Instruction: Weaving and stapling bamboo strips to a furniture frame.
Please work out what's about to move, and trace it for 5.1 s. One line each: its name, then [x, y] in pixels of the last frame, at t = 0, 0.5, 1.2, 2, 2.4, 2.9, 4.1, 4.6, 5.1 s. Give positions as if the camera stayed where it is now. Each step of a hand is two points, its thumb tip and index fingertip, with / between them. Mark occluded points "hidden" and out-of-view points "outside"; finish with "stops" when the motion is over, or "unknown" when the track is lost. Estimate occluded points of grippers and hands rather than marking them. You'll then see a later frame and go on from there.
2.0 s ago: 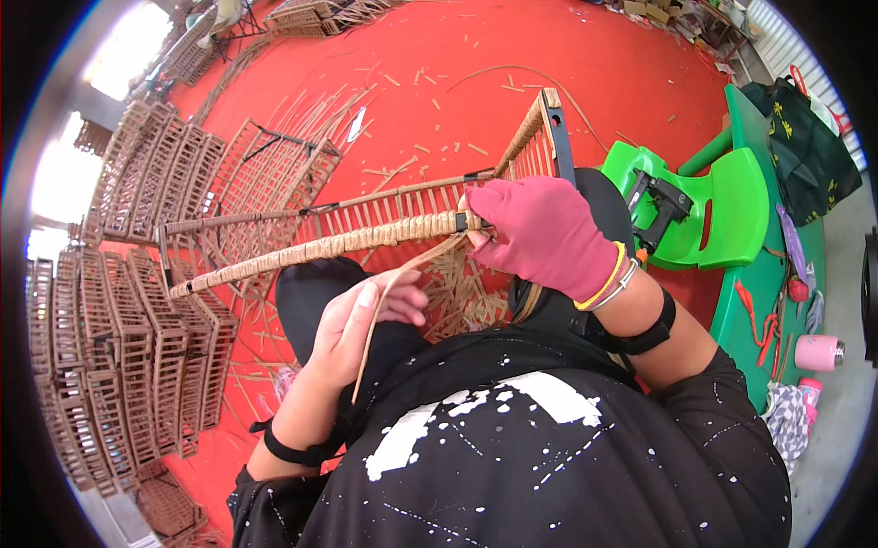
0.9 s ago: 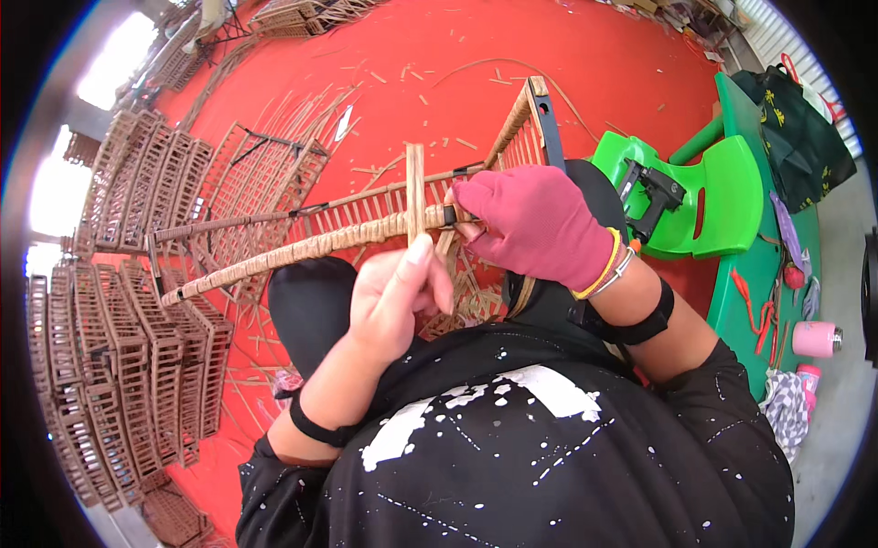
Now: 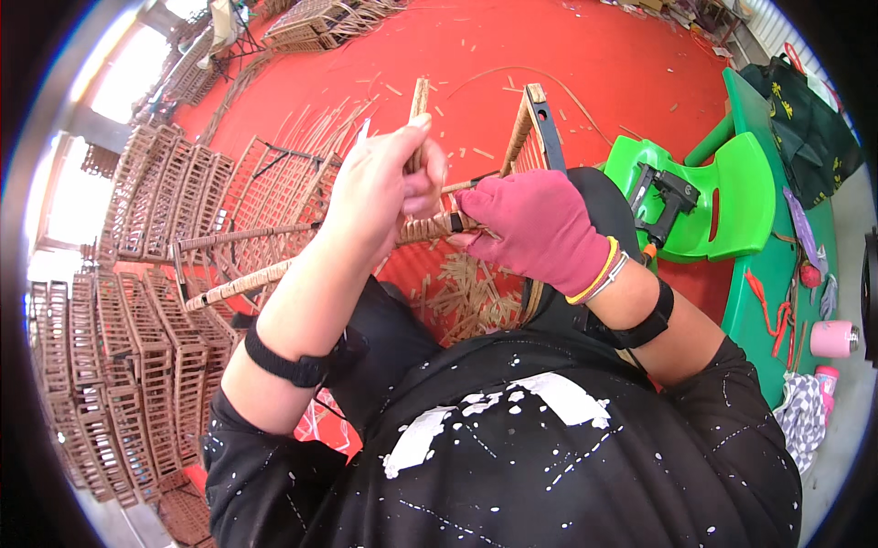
woven furniture frame: [405, 232] [407, 232] [380, 242] [377, 241] [338, 247] [379, 230] [399, 221] [411, 221] [385, 215]
bamboo strip: [416, 137] [440, 157] [397, 140] [445, 138] [432, 164] [412, 207] [438, 115] [444, 103] [441, 187]
left hand: [422, 121]/[436, 180] [446, 119]/[462, 151] [450, 199]/[417, 222] [459, 186]/[422, 213] [446, 189]/[440, 194] [434, 235]/[447, 301] [452, 88]/[449, 150] [463, 86]/[463, 146] [420, 97]/[436, 135]
right hand: [464, 242]/[479, 212] [459, 235]/[476, 212] [466, 235]/[471, 210] [473, 230]/[475, 204] [479, 225]/[483, 202] [485, 224]/[484, 203] [470, 212]/[476, 199] [463, 218]/[477, 196] [457, 220]/[477, 201]

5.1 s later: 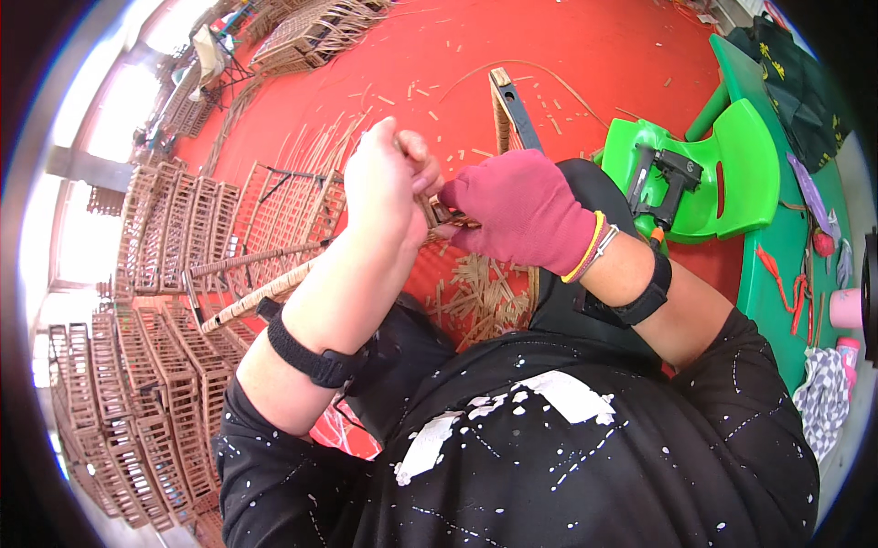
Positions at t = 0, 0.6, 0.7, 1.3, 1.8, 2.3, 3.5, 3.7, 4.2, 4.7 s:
woven furniture frame: [377, 236] [401, 241] [396, 243] [415, 240] [404, 242] [406, 243] [426, 232] [437, 228] [359, 247] [357, 248]
bamboo strip: [425, 203] [423, 190] [420, 187] [446, 136] hidden hidden [441, 120] [448, 116] [450, 113] [454, 109]
black pneumatic staple gun: [669, 179] [669, 179] [669, 179] [669, 179] [669, 179] [669, 179] [722, 115] [712, 111] [515, 193] [525, 195]
left hand: [393, 116]/[411, 153] [410, 110]/[418, 136] [427, 111]/[433, 149] [467, 157]/[452, 182] [434, 147]/[415, 192] [439, 155]/[426, 181] [477, 153]/[474, 160] [482, 156]/[480, 156] [485, 152]/[484, 152] [490, 152]/[490, 149]
right hand: [448, 232]/[466, 210] [443, 219]/[463, 203] [443, 223]/[462, 207] [472, 243]/[471, 211] [735, 187]/[741, 182] [702, 182]/[695, 188] [719, 147]/[708, 123] [717, 148]/[692, 113] [595, 267]/[554, 184] [597, 260]/[564, 192]

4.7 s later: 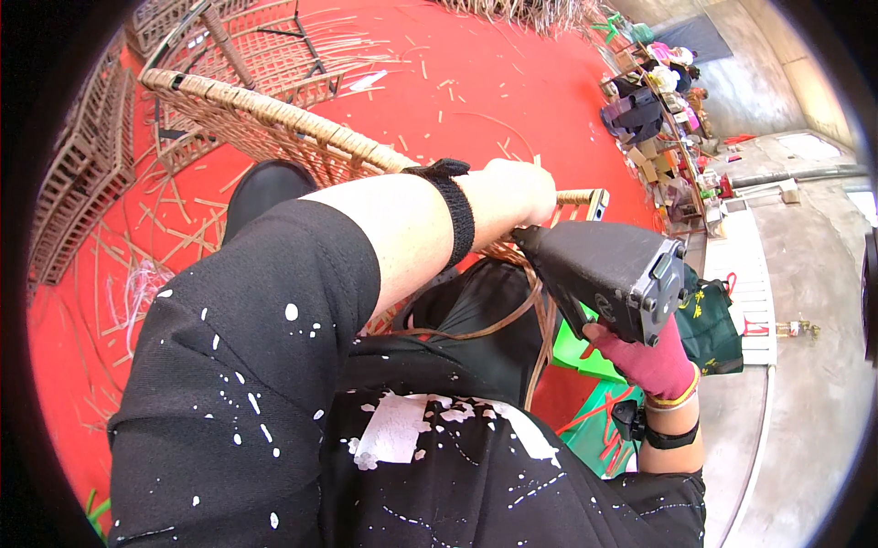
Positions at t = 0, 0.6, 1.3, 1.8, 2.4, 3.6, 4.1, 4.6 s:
woven furniture frame: [350, 158] [360, 159] [426, 214] [440, 221] [449, 211] [445, 203] [441, 199] [433, 192]
bamboo strip: [536, 160] [537, 159] [530, 172] [545, 183] [585, 165] [588, 201] stops
black pneumatic staple gun: [599, 278] [591, 276] [620, 327] [564, 317] [571, 313] stops
red-handled snips: [631, 430] [631, 430] [631, 430] [631, 430] [631, 430] [631, 430] [566, 291] [557, 276]
left hand: [533, 210]/[525, 205] [534, 217]/[520, 209] [513, 200]/[494, 201] [521, 198]/[487, 214] [550, 173]/[497, 195] [531, 194]/[505, 212] [540, 178]/[509, 213] [545, 181]/[507, 215]
right hand: [587, 338]/[596, 289] [579, 326]/[589, 290] [607, 331]/[609, 331] [564, 312]/[561, 317] [583, 326]/[581, 320] [640, 446]/[641, 454] [570, 304]/[598, 299] [558, 298]/[588, 281]

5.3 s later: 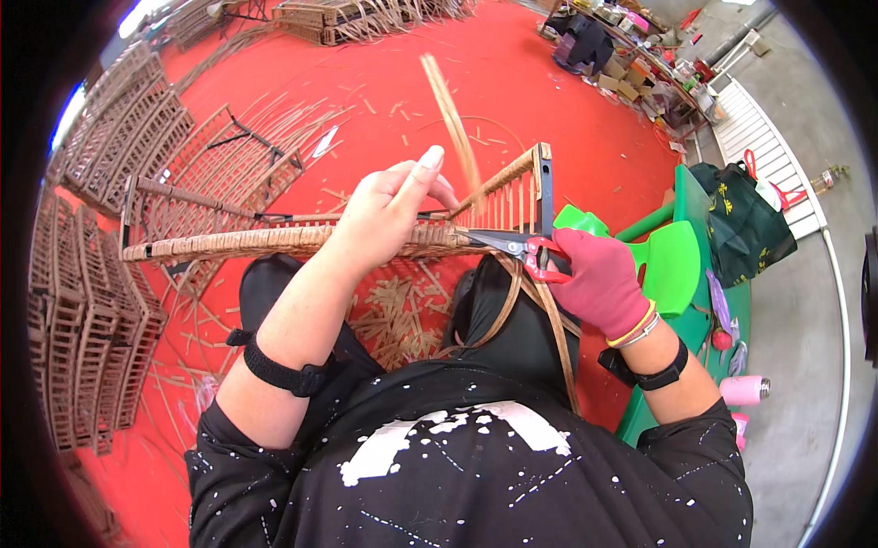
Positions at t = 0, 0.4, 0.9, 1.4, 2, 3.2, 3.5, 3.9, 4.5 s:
woven furniture frame: [364, 240] [396, 235] [422, 250] [410, 248] [414, 249] [386, 234] stops
red-handled snips: [525, 249] [701, 265] [697, 369] [692, 362] [696, 349] hidden hidden hidden hidden
metal weaving tool with red cord: [684, 387] [684, 387] [684, 387] [684, 387] [685, 390] [618, 350] [540, 333] [535, 332] [529, 260]
left hand: [432, 155]/[447, 202] [443, 177]/[443, 214] [425, 197]/[417, 219] [412, 195]/[405, 218] [415, 197]/[409, 220] [554, 386]/[568, 306] [492, 353]/[505, 333] [500, 360]/[530, 298] [376, 207]/[438, 193]
right hand: [546, 263]/[559, 254] [685, 279]/[711, 266] [686, 381]/[700, 397] [699, 360]/[700, 378] [690, 359]/[694, 368] [672, 331]/[698, 323] [597, 315]/[608, 270] [529, 353]/[524, 324] [554, 284]/[564, 271]

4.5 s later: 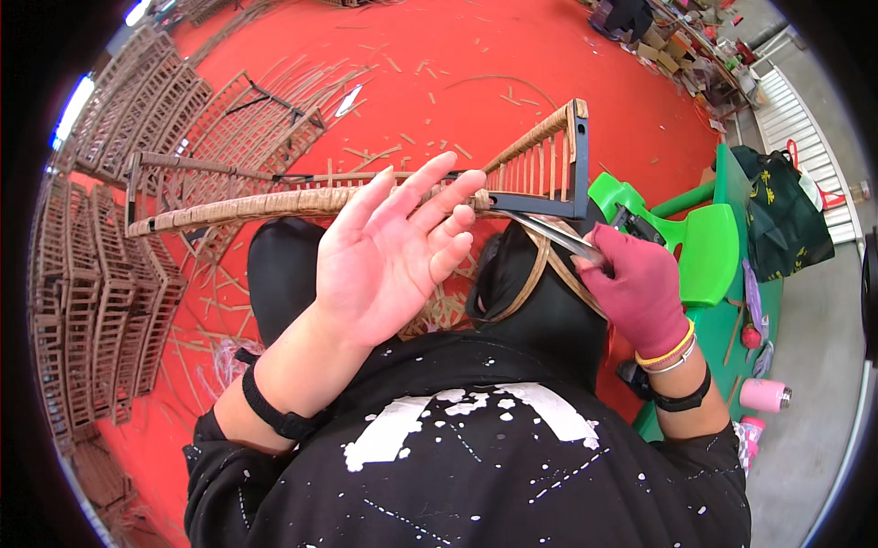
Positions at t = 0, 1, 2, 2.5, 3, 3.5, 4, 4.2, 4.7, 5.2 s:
woven furniture frame: [377, 200] [401, 154] [403, 149] [410, 148] [397, 160] [394, 168] [390, 188] [392, 184] [382, 198] [383, 193]
metal weaving tool with red cord: [556, 234] [501, 122] [515, 110] [511, 134] [506, 170] [496, 174] [496, 217] [494, 220] [505, 220] [503, 214]
left hand: [379, 170]/[452, 153] [453, 130]/[467, 94] [455, 110]/[472, 79] [448, 135]/[469, 100] [448, 169]/[470, 128] [442, 178]/[458, 139] [442, 229]/[460, 188] [440, 231]/[457, 190] [444, 230]/[460, 190] [441, 219]/[453, 182]
right hand: [583, 261]/[595, 248] [527, 118]/[521, 95] [548, 121]/[540, 90] [548, 144]/[542, 105] [545, 177]/[543, 135] [529, 183]/[526, 145] [539, 217]/[547, 209] [540, 233]/[541, 206] [554, 225]/[544, 195] [543, 226]/[539, 187]

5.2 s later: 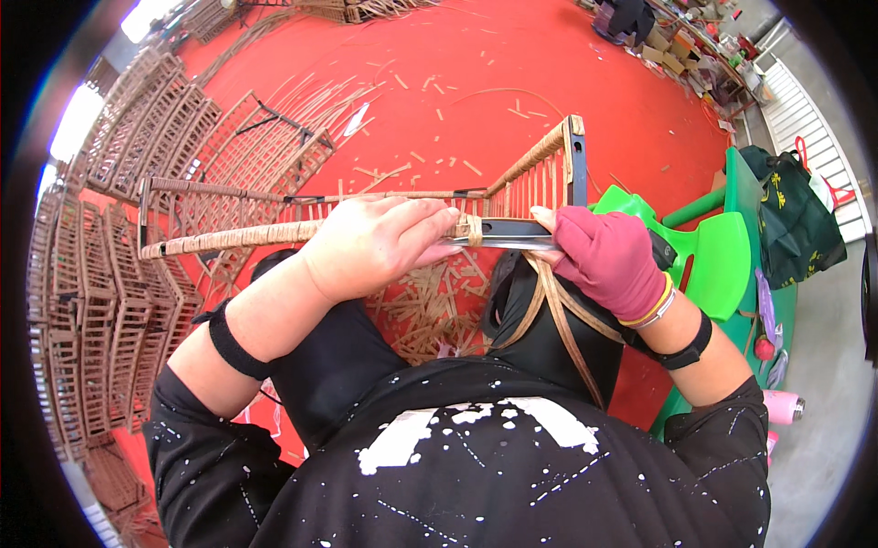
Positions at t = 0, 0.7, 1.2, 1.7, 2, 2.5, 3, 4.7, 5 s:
woven furniture frame: [384, 226] [378, 236] [375, 238] [370, 237] [365, 222] [367, 220] [372, 214] [372, 226] [375, 240]
metal weaving tool with red cord: [505, 242] [499, 266] [509, 265] [510, 267] [515, 248] [528, 232] [521, 226] [543, 228] [522, 281]
left hand: [442, 251]/[451, 215] [428, 281]/[437, 246] [435, 268]/[418, 231] [442, 263]/[413, 230] [453, 222]/[415, 198] [459, 225]/[419, 200] [456, 214]/[411, 191] [448, 247]/[407, 224] [449, 273]/[401, 250]
right hand: [545, 253]/[540, 215] [553, 282]/[525, 240] [559, 288]/[552, 241] [558, 309]/[535, 265] [541, 295]/[523, 241] [569, 273]/[554, 231] [548, 273]/[560, 253] [607, 247]/[572, 222] [567, 332]/[571, 314]

